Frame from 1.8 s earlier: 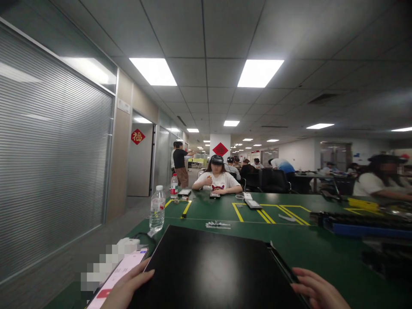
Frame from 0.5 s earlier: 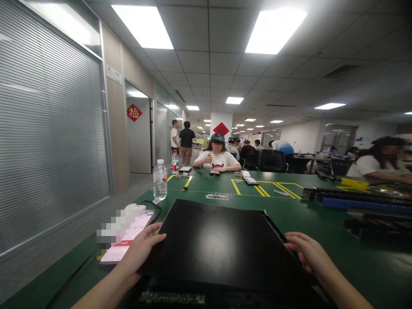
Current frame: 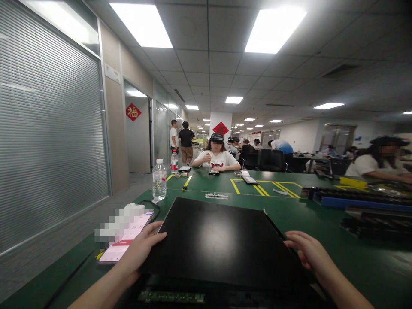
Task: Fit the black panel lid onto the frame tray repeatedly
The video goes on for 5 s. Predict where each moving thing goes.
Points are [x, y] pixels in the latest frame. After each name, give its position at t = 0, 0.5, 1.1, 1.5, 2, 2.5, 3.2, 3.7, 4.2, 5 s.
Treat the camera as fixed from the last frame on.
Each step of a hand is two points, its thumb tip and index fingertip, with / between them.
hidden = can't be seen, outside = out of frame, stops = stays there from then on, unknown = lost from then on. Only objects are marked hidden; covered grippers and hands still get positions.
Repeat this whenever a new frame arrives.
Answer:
left hand: [169, 232]/[167, 223] [166, 236]/[170, 219] [168, 236]/[171, 221] [170, 239]/[172, 223] [170, 240]/[174, 224] [169, 235]/[171, 222] [166, 245]/[169, 236] [165, 249]/[166, 239] [166, 249]/[165, 238] [157, 282]/[173, 240]
right hand: [289, 235]/[287, 235] [288, 234]/[286, 235] [287, 236]/[285, 238] [285, 241]/[283, 243] [284, 242]/[282, 244] [287, 243]/[285, 243] [285, 242]/[285, 242] [286, 242]/[285, 245] [286, 241]/[285, 245] [286, 240]/[284, 240]

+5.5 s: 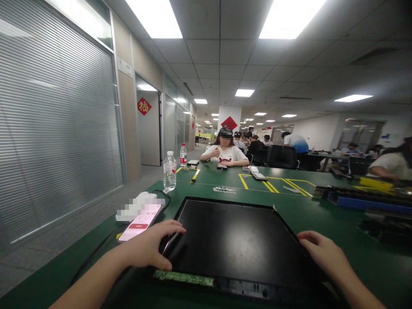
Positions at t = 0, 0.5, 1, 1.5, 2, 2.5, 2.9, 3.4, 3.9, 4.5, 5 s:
left hand: [167, 270]/[184, 231] [169, 269]/[188, 237] [170, 267]/[187, 243] [170, 267]/[185, 245] [174, 231]/[179, 226] [171, 235]/[182, 228] [167, 236]/[180, 228] [166, 236]/[179, 226] [170, 232]/[174, 230] [172, 224]/[175, 216] [180, 222]/[177, 212]

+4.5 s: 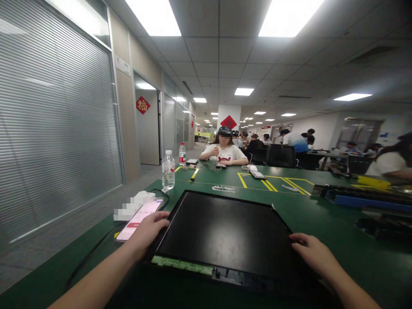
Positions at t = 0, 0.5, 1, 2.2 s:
black panel lid: [229, 231] [229, 231] [229, 230] [232, 221]
left hand: [169, 222]/[172, 214] [177, 221]/[175, 211] [176, 220]/[180, 216] [173, 209]/[177, 199]
right hand: [295, 242]/[289, 238] [295, 242]/[289, 238] [298, 244]/[289, 238] [296, 230]/[296, 229]

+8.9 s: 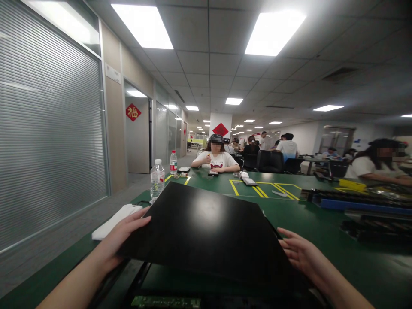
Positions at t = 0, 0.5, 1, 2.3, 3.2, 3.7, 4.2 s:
black panel lid: [209, 230] [212, 232] [212, 234] [218, 243] [220, 246] [220, 245] [219, 250]
left hand: [155, 217]/[159, 206] [164, 224]/[166, 211] [160, 224]/[163, 211] [172, 233]/[172, 226] [171, 238]/[174, 231] [170, 234]/[171, 229] [166, 243]/[166, 239]
right hand: [282, 242]/[278, 230] [286, 234]/[283, 229] [286, 233]/[283, 231] [290, 238]/[288, 241] [290, 246]/[288, 251] stops

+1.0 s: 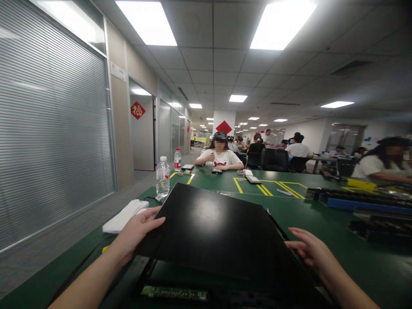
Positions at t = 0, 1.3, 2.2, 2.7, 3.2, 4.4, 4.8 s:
black panel lid: [218, 230] [224, 239] [225, 241] [226, 241] [225, 246] stops
left hand: [167, 219]/[170, 206] [179, 228]/[179, 221] [179, 232]/[180, 226] [177, 229]/[178, 224] [173, 237]/[172, 234] [173, 236]/[172, 222] [166, 264]/[178, 231]
right hand: [293, 231]/[289, 229] [297, 236]/[294, 239] [296, 244]/[294, 249] stops

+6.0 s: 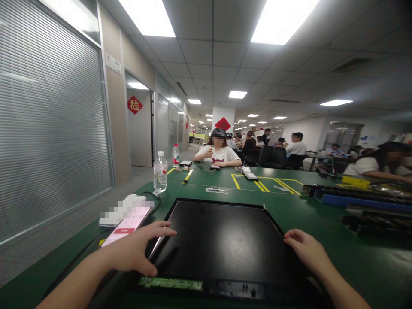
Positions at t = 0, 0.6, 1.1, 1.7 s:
left hand: [151, 274]/[173, 232] [149, 272]/[174, 237] [150, 270]/[173, 238] [164, 237]/[166, 230]

